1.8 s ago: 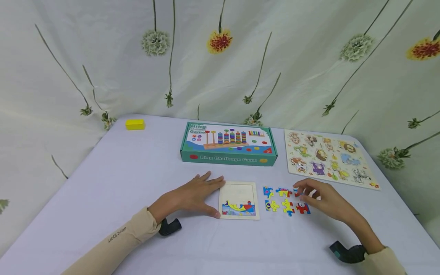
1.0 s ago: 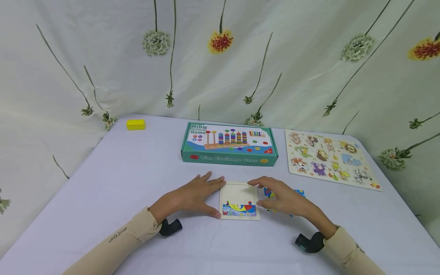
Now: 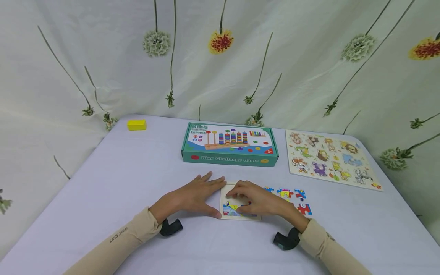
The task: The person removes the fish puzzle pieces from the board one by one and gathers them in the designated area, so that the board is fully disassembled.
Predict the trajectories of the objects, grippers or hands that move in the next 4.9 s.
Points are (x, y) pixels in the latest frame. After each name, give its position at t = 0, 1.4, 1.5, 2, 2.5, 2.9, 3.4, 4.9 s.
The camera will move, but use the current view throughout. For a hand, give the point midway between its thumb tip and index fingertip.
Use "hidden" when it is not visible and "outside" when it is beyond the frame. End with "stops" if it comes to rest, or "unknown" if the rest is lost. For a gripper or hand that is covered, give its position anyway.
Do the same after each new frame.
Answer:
blue and yellow corner puzzle piece: (229, 209) (229, 208) (229, 208) (229, 208) (228, 209) (228, 208) (228, 208) (252, 208)
right hand: (223, 204) (223, 206) (223, 206) (221, 205) (220, 203) (219, 203) (219, 202) (244, 204)

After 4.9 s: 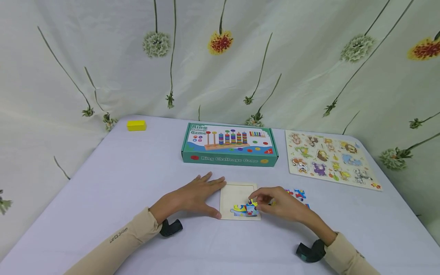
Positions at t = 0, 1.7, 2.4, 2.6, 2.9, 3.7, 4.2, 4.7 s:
blue and yellow corner puzzle piece: (252, 208) (275, 222) (275, 223) stops
right hand: (244, 204) (268, 218) (268, 218) (268, 219) (268, 219) (269, 219) (262, 206) (245, 202)

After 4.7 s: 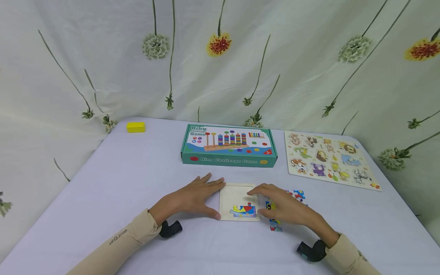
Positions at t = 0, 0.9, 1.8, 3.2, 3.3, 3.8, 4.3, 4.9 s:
right hand: (244, 203) (234, 210) (235, 211) (234, 210) (234, 209) (233, 207) (233, 206) (233, 202)

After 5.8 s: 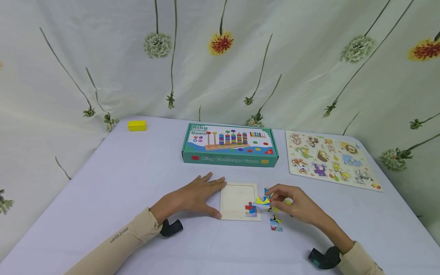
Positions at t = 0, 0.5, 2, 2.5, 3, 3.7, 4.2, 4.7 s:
yellow and blue edge puzzle piece: (262, 202) (278, 207) (294, 225) stops
right hand: (258, 200) (274, 206) (291, 222) (291, 223) (290, 222) (287, 212) (265, 200) (245, 203)

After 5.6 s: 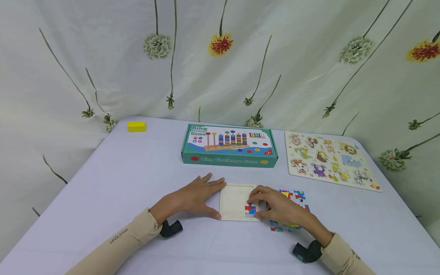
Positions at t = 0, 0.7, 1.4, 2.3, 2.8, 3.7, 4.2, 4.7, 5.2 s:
red and blue corner puzzle piece: (250, 210) (251, 210) (250, 210) (258, 207) (278, 208) (308, 219) (312, 224) stops
right hand: (242, 210) (242, 208) (241, 206) (250, 202) (270, 203) (300, 214) (304, 217) (303, 219) (301, 219)

